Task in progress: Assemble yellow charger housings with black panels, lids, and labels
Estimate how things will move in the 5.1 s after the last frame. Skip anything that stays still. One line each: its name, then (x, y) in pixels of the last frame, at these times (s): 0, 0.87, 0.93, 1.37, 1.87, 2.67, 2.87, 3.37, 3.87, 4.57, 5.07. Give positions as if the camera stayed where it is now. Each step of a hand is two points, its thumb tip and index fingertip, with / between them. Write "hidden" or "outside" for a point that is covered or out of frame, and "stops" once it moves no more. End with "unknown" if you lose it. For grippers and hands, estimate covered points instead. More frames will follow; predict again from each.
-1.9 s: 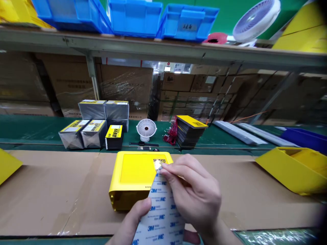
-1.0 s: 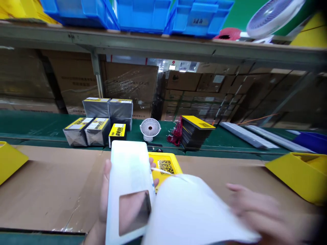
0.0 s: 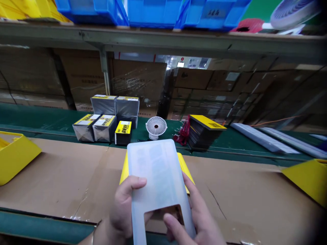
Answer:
yellow printed label with window: (158, 191) (167, 191) (168, 191) (166, 190) (164, 188) (161, 188) (163, 187) (149, 167) (166, 170) (160, 166) (157, 167)
left hand: (144, 173)/(157, 161) (158, 169)/(157, 156) (159, 169)/(159, 156) (155, 162)/(156, 155) (151, 160)/(153, 154) (149, 157)/(154, 154) (136, 151)/(148, 149) (135, 153)/(139, 149) (154, 193)/(159, 151) (157, 188)/(155, 158) (140, 176)/(142, 150)
right hand: (175, 209)/(184, 173) (176, 215)/(191, 179) (177, 216)/(192, 180) (173, 213)/(189, 176) (171, 211)/(187, 176) (167, 213)/(185, 176) (170, 207)/(182, 171) (175, 213)/(189, 175) (194, 172)/(185, 157) (186, 185)/(183, 170) (186, 190)/(182, 154)

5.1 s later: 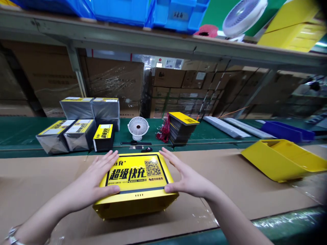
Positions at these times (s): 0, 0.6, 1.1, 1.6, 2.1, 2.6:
yellow charger housing: (137, 189) (137, 189) (137, 189) (138, 186) (148, 181) (225, 161)
left hand: (118, 185)/(121, 155) (125, 183)/(121, 159) (128, 182)/(121, 156) (110, 184)/(112, 161) (126, 186)/(117, 171) (136, 193)/(136, 180)
right hand: (166, 191)/(161, 153) (139, 163)/(139, 149) (148, 172)/(152, 151) (168, 183)/(164, 159) (177, 187)/(180, 173) (220, 176)/(219, 165)

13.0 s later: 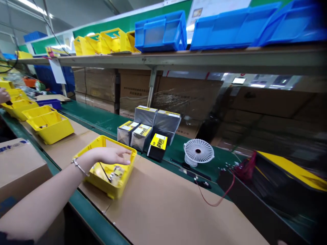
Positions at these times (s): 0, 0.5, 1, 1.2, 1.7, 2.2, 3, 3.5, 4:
yellow charger housing: (106, 167) (175, 207) outside outside outside outside outside outside (212, 228)
black panel with red wire: hidden (272, 211) (199, 187) (198, 188) (196, 191) (182, 196) (195, 201) (197, 204) hidden
left hand: (127, 162)/(127, 151) (154, 170)/(156, 166) (173, 174)/(175, 169) (168, 174)/(173, 175) (168, 178)/(172, 180) (169, 185)/(177, 182) (172, 182)/(168, 181) (172, 181)/(172, 182) (174, 230)/(189, 194)

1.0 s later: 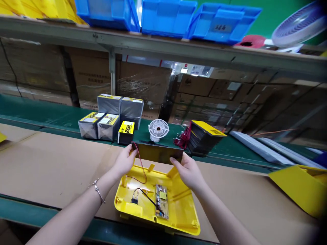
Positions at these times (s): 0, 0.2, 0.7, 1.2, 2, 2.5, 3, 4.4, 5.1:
yellow charger housing: (156, 199) (156, 199) (156, 199) (156, 199) (156, 199) (166, 199) (162, 175) (160, 179) (168, 180)
black panel with red wire: (157, 153) (157, 154) (155, 157) (147, 164) (156, 164) (157, 165) hidden hidden hidden
yellow printed label with window: hidden hidden hidden hidden hidden hidden hidden (136, 116) (176, 206)
white 3M backing paper: hidden hidden hidden hidden hidden hidden hidden (136, 116) (177, 205)
left hand: (139, 150)/(140, 146) (135, 151)/(139, 151) (134, 154)/(139, 154) (136, 159)/(143, 155) (140, 156)/(136, 157) (139, 156)/(138, 157) (141, 189)/(150, 160) (122, 120)/(119, 116) (170, 183)/(184, 178)
right hand: (171, 157)/(168, 151) (173, 160)/(171, 159) (172, 159)/(173, 143) (157, 163)/(152, 160) (147, 174)/(135, 171) (179, 161)/(177, 165) (184, 184)/(186, 184) (168, 153)/(166, 153) (183, 167)/(182, 168)

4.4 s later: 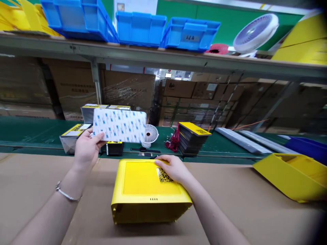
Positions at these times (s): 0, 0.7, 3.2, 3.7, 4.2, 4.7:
yellow printed label with window: (120, 126) (162, 227) (141, 196) (175, 174) (149, 176) (155, 177)
white 3M backing paper: (120, 126) (162, 228) hidden hidden hidden hidden
left hand: (104, 132)/(101, 127) (154, 200)/(170, 190) (113, 156)/(130, 145) (158, 203)/(133, 147) (145, 193)/(143, 166) (151, 203)/(149, 167)
right hand: (156, 161)/(155, 161) (166, 180)/(164, 181) unknown

